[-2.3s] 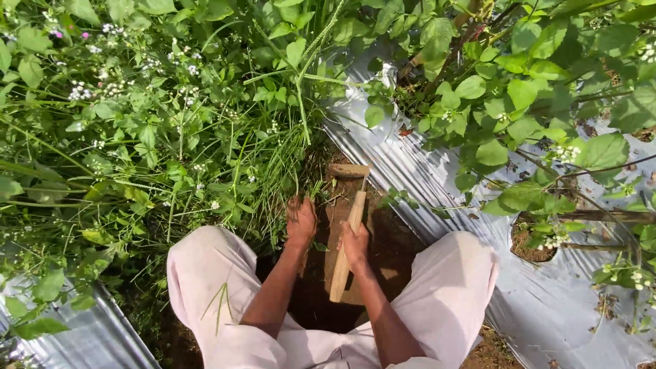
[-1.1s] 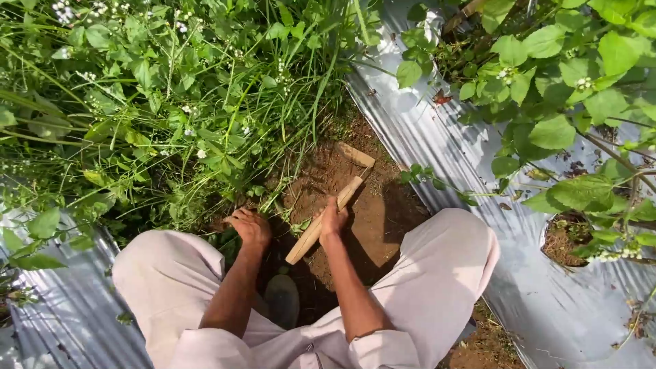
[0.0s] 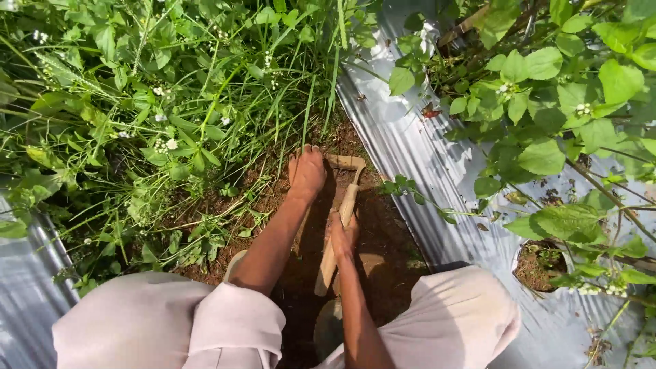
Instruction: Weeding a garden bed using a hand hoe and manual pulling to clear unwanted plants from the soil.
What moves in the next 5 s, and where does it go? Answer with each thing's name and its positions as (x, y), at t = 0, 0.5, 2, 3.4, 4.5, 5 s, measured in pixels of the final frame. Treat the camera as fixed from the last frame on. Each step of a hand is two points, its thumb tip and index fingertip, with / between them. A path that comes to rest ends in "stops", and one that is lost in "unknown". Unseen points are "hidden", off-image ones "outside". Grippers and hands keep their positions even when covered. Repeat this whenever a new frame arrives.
wooden-handled hand hoe: (346, 208) (327, 168) (328, 171) (328, 171) (335, 180) (332, 170)
left hand: (322, 174)/(318, 161) (311, 177)/(316, 153) (319, 161)/(316, 152) (315, 159)/(315, 168) (319, 163)/(310, 155) (325, 170)/(317, 170)
right hand: (336, 211)/(344, 211) (316, 170)/(326, 171) (314, 173)/(326, 172) (316, 172)/(328, 166) (324, 178)/(327, 180) (321, 174)/(334, 172)

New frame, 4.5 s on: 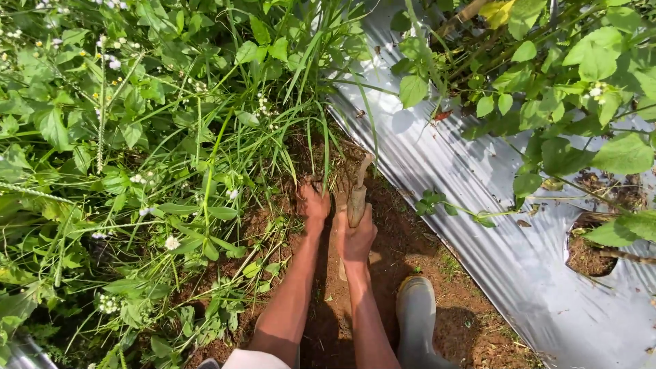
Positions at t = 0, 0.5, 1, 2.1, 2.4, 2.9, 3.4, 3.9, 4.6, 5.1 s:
wooden-handled hand hoe: (356, 208) (349, 198) (341, 200) (351, 196) (354, 203) (381, 215) (375, 213) (370, 212) (366, 215) (360, 213)
left hand: (326, 188)/(313, 181) (330, 191)/(321, 193) (332, 188)/(317, 188) (319, 179)/(307, 180) (325, 175)/(310, 165) (343, 178)/(331, 155) (335, 172)/(329, 164) (335, 167)/(327, 164) (332, 183)/(326, 175) (332, 186)/(323, 186)
right hand: (344, 209)/(347, 210) (340, 205)/(351, 199) (330, 211)/(349, 199) (340, 209)/(359, 195) (344, 219)/(361, 205) (370, 221)/(369, 222) (363, 223)/(365, 216) (359, 218)/(367, 209) (354, 219)/(364, 214) (352, 220)/(363, 215)

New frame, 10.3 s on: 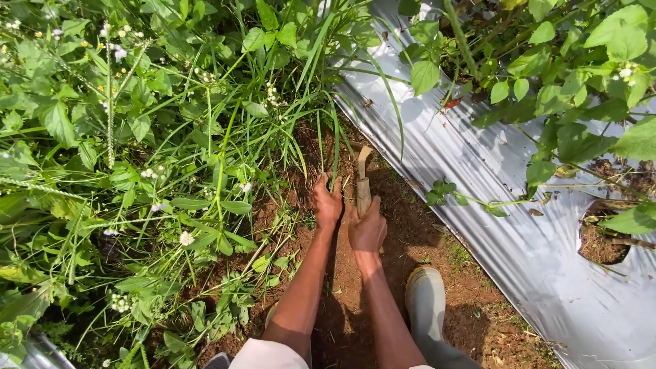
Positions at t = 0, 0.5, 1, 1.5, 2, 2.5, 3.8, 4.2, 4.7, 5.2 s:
wooden-handled hand hoe: (364, 201) (363, 211) (365, 211) (366, 211) (362, 209) (357, 222) (341, 251) (302, 265) (331, 267) (295, 302)
bunch of pulled weeds: (232, 296) (232, 296) (232, 296) (232, 296) (232, 296) (232, 296) (232, 296) (232, 296) (228, 322) outside
left hand: (338, 182)/(330, 176) (334, 185)/(324, 181) (339, 188)/(328, 181) (327, 168)/(325, 175) (336, 189)/(332, 187) (332, 194)/(320, 188) (300, 215)/(301, 219) (261, 245)/(252, 241) (292, 253)/(276, 233) (233, 334)/(230, 314)
right hand: (352, 211)/(368, 198) (353, 222)/(368, 213) (354, 220)/(368, 209) (354, 220)/(370, 209) (350, 215)/(368, 204) (348, 223)/(348, 226) (334, 244)/(335, 248) (292, 270)/(306, 269) (329, 259)/(331, 264) (292, 298)/(295, 297)

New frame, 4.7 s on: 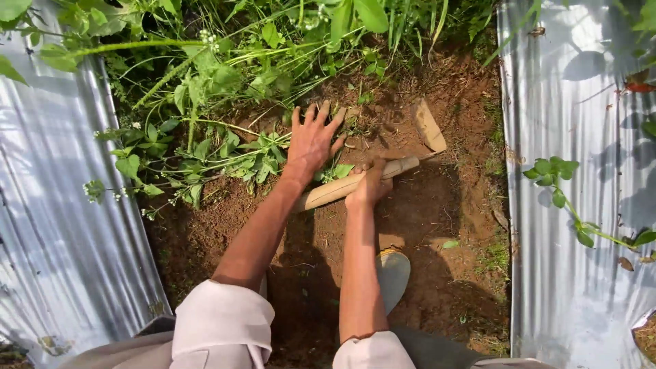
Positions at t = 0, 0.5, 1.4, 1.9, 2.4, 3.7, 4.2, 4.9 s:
wooden-handled hand hoe: (375, 174) (319, 185) (375, 195) (359, 190) (323, 204) (357, 196) (367, 196) (358, 195)
bunch of pulled weeds: (256, 157) (197, 188) (216, 190) (216, 190) (204, 187) (212, 178) (209, 190) (209, 190)
left hand: (345, 141)/(344, 112) (257, 167)/(263, 150) (337, 147)/(352, 127) (320, 147)/(328, 132) (271, 141)/(267, 123) (296, 144)/(298, 147) (350, 153)/(357, 137) (311, 125)/(308, 121)
right hand: (378, 166)/(376, 172) (320, 180)/(322, 181) (375, 175)/(374, 179) (360, 177)/(357, 183) (329, 192)/(329, 196) (363, 185)/(363, 190) (363, 182)/(361, 184) (359, 184)/(357, 188)

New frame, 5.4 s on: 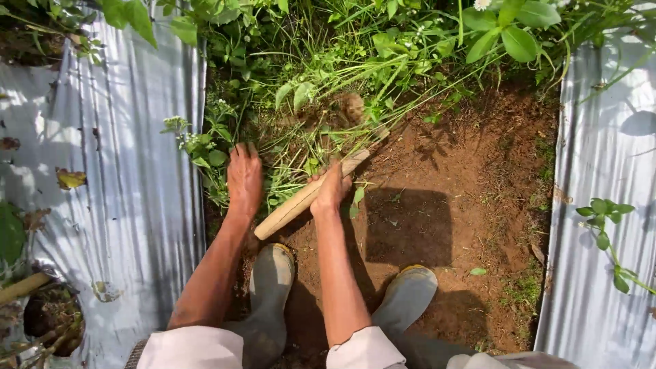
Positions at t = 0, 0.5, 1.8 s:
wooden-handled hand hoe: (328, 177) (317, 179) (360, 169)
left hand: (248, 170)/(253, 152) (299, 150)/(307, 120) (245, 153)/(249, 121)
right hand: (336, 169)/(336, 175) (316, 171)/(331, 185) (360, 150)/(368, 154)

